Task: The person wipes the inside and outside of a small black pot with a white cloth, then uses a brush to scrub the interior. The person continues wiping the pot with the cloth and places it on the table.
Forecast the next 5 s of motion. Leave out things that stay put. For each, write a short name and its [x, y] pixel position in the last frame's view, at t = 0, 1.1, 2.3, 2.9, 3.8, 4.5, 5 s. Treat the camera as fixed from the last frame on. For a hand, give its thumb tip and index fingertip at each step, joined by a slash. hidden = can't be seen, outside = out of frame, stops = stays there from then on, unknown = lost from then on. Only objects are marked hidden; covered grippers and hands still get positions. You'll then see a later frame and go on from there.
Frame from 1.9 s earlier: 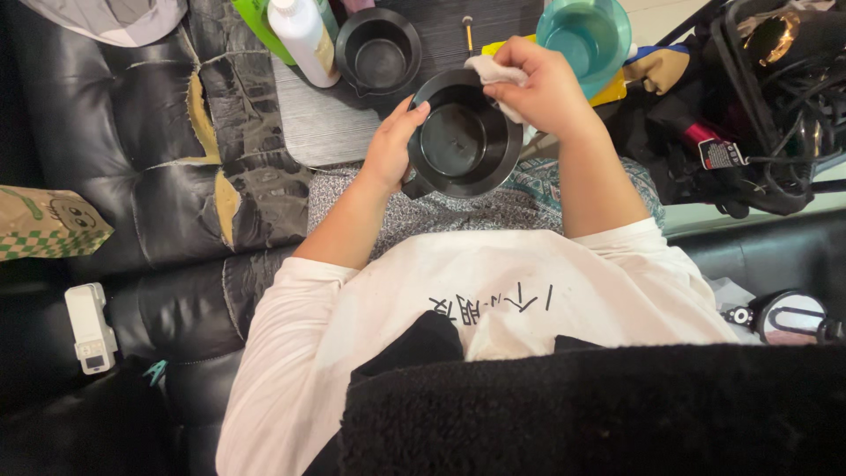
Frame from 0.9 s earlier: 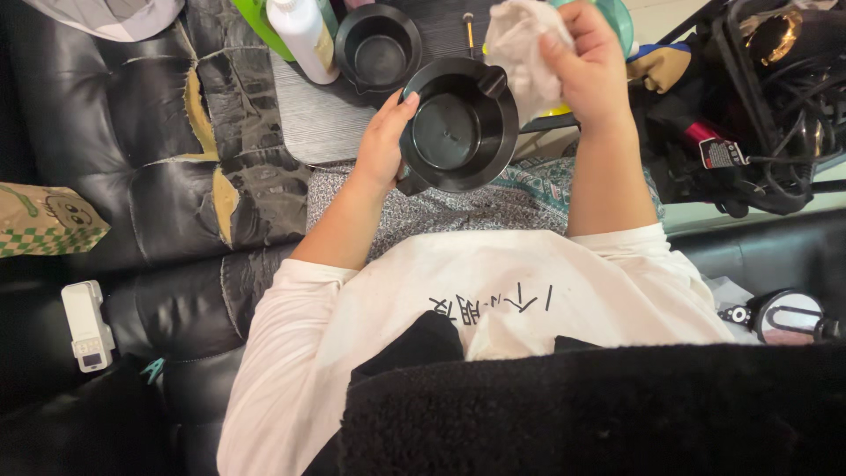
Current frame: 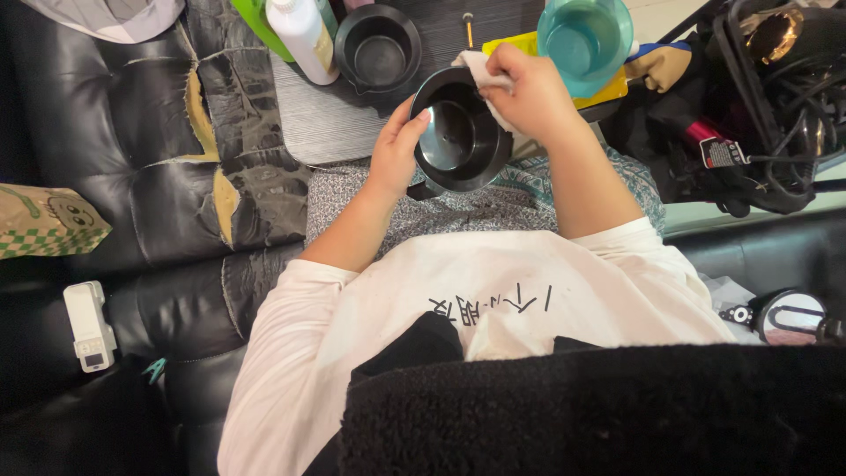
small black pot with handle and spout: [461, 128] [458, 120] [430, 96] [409, 79] [401, 72] stops
white cloth: [486, 79] [489, 63] [477, 55] [473, 92] [463, 106] [461, 113] [452, 102]
left hand: [424, 114]/[429, 92] [420, 113]/[422, 83] [391, 96]/[388, 68] [366, 91]/[362, 62] [360, 90]/[357, 56] [360, 93]/[350, 55] [359, 95]/[347, 58]
right hand: [482, 91]/[495, 72] [484, 68]/[499, 55] [470, 82]/[478, 68] [463, 101]/[471, 85] [449, 120]/[459, 103] [441, 120]/[447, 106] [435, 122]/[439, 109]

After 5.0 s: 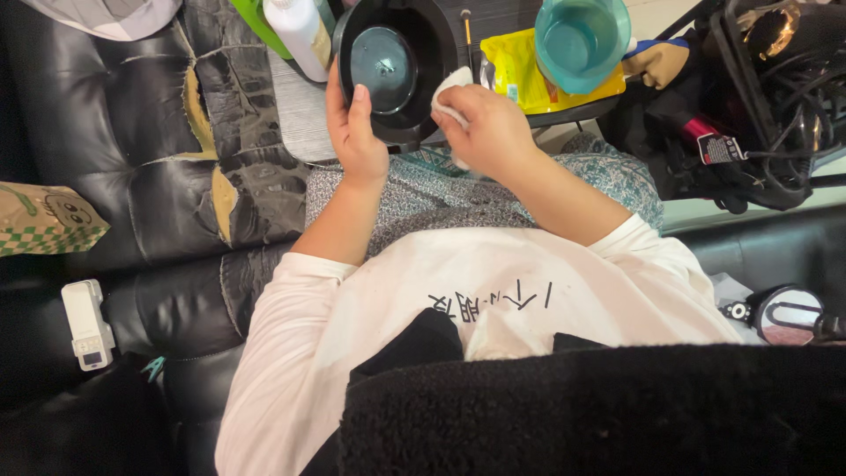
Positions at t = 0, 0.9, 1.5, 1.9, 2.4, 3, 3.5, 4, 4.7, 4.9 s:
small black pot with handle and spout: [399, 69] [397, 70] [410, 74] [445, 90] [457, 98] [450, 96] [455, 105] [455, 105] [452, 98] [463, 99]
white cloth: [452, 100] [450, 103] [471, 92] [440, 84] [444, 78] [454, 107] [468, 75] [479, 77] [438, 140] [451, 140]
left hand: [358, 93]/[347, 55] [355, 93]/[346, 57] [372, 92]/[363, 56] [410, 104]/[406, 66] [420, 108]/[423, 73] [410, 103]/[413, 69] [422, 107]/[423, 74] [426, 110]/[427, 76] [411, 105]/[411, 72] [420, 109]/[420, 77]
right hand: [435, 120]/[440, 107] [425, 134]/[430, 121] [454, 125]/[469, 88] [438, 118]/[432, 91] [448, 110]/[435, 76] [450, 146]/[432, 143] [460, 122]/[443, 92] [462, 114]/[457, 79] [431, 147]/[420, 133] [432, 114]/[433, 91]

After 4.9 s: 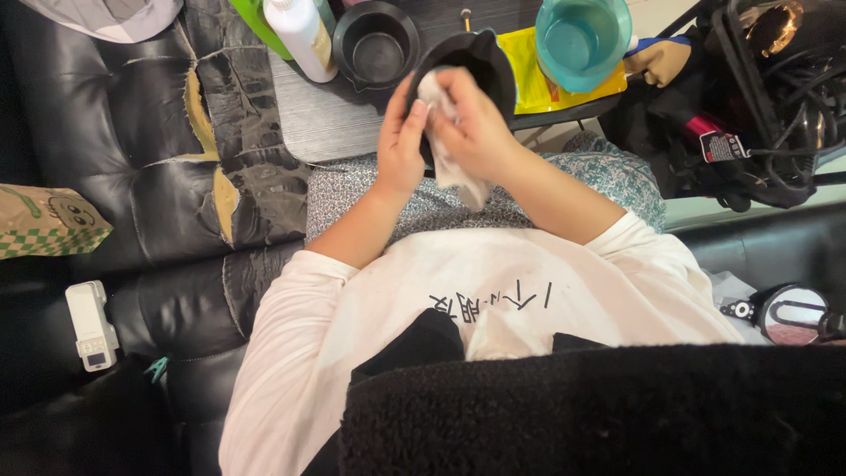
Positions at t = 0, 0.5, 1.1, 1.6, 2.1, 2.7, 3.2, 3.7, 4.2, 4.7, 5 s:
small black pot with handle and spout: [461, 98] [464, 98] [444, 89] [424, 78] [417, 79] [459, 108] [461, 111] [461, 112] [446, 93] [430, 74] [457, 68]
white cloth: [449, 139] [455, 136] [448, 109] [473, 62] [476, 52] [481, 48] [487, 54] [490, 52] [519, 37] [493, 56] [518, 48]
left hand: [419, 108]/[419, 75] [420, 107]/[423, 74] [394, 95]/[399, 65] [371, 81]/[375, 60] [358, 81]/[374, 62] [423, 111]/[424, 77] [423, 111]/[426, 78] [423, 113]/[426, 80] [385, 97]/[400, 72] [387, 99]/[357, 59] [458, 156]/[449, 108]
right hand: [430, 113]/[432, 90] [432, 109]/[432, 81] [443, 146]/[429, 135] [466, 108]/[456, 88] [470, 86]/[471, 53] [478, 70]/[482, 39] [485, 63]/[494, 34] [485, 64]/[498, 36] [529, 43]/outside [479, 70]/[492, 34] [502, 51]/[513, 21]

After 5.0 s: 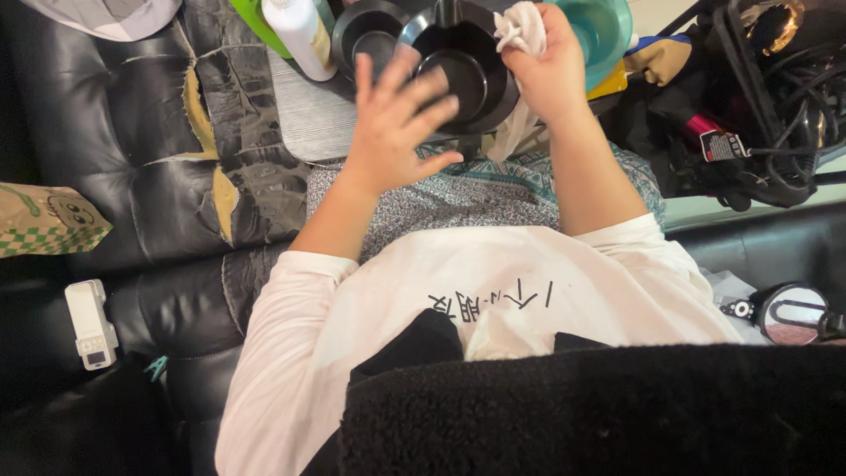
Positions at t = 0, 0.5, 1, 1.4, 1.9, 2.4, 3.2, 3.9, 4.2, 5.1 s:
small black pot with handle and spout: [457, 66] [457, 88] [442, 88] [440, 90] [438, 90] [432, 112] [447, 111] [436, 107] [443, 96] [444, 97]
white cloth: [520, 46] [510, 67] [477, 49] [468, 40] [477, 40] [439, 71] [459, 71] [455, 58] [467, 40] [479, 58]
left hand: [458, 153]/[449, 106] [423, 93]/[423, 93] [397, 93]/[410, 87] [396, 102]/[412, 89] [389, 106]/[411, 91] [414, 101]/[436, 98] [426, 151]/[448, 112] [419, 146]/[442, 115] stops
right hand: [503, 48]/[514, 18] [523, 30]/outside [469, 64]/[471, 35] [468, 74]/[466, 42] [472, 71]/[473, 34] [434, 145]/[431, 108] [450, 154]/[450, 80] [454, 118]/[449, 88] [466, 88]/[463, 53] [486, 76]/[479, 60]

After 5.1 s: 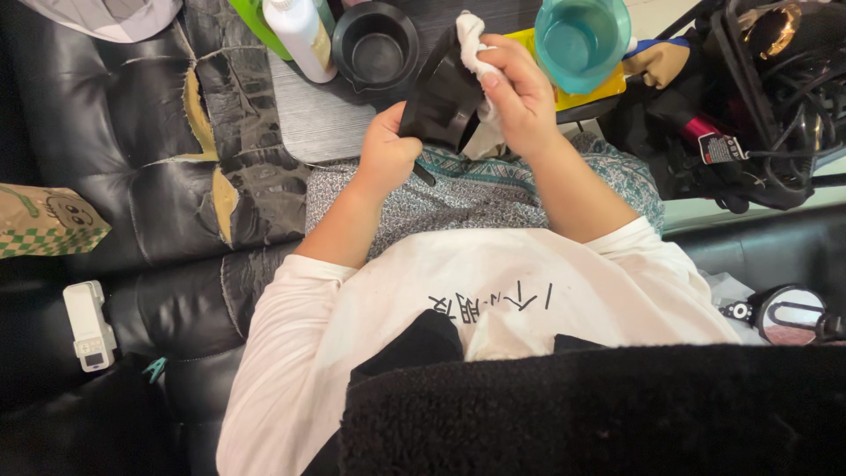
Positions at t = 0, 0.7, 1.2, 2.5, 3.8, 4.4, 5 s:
white cloth: [477, 59] [474, 52] [465, 43] [454, 48] [462, 47] [464, 42] [469, 40]
left hand: [417, 147]/[438, 114] [418, 129]/[442, 111] [416, 130]/[442, 117] [411, 139]/[422, 90] [395, 98]/[418, 117] [404, 102]/[407, 134] [409, 107]/[406, 139]
right hand: [485, 78]/[477, 62] [477, 86]/[470, 58] [472, 96]/[468, 66] [460, 84]/[454, 58] [469, 94]/[462, 65] [468, 84]/[468, 50] [472, 84]/[473, 50]

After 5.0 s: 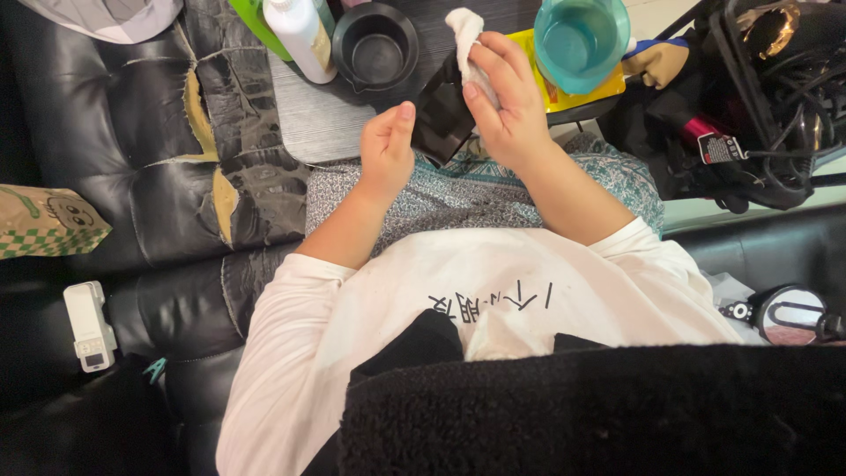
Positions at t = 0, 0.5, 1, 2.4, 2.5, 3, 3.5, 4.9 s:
small black pot with handle and spout: [446, 108] [440, 110] [435, 110] [414, 96] [419, 99] [421, 91] [410, 75] [408, 86]
white cloth: [467, 42] [463, 42] [463, 46] [463, 49] [456, 49] [517, 64] [470, 59] [455, 61]
left hand: [407, 108]/[404, 141] [393, 104]/[405, 135] [386, 104]/[412, 110] [352, 89]/[382, 70] [359, 89]/[392, 67] [351, 73]/[391, 57] [343, 72]/[379, 49] [350, 78]/[389, 66]
right hand: [470, 86]/[470, 52] [470, 82]/[467, 52] [468, 90]/[462, 61] [465, 96]/[465, 63] [460, 102]/[462, 70] [546, 50]/[538, 10] [475, 63]/[470, 42] [449, 109]/[439, 87]

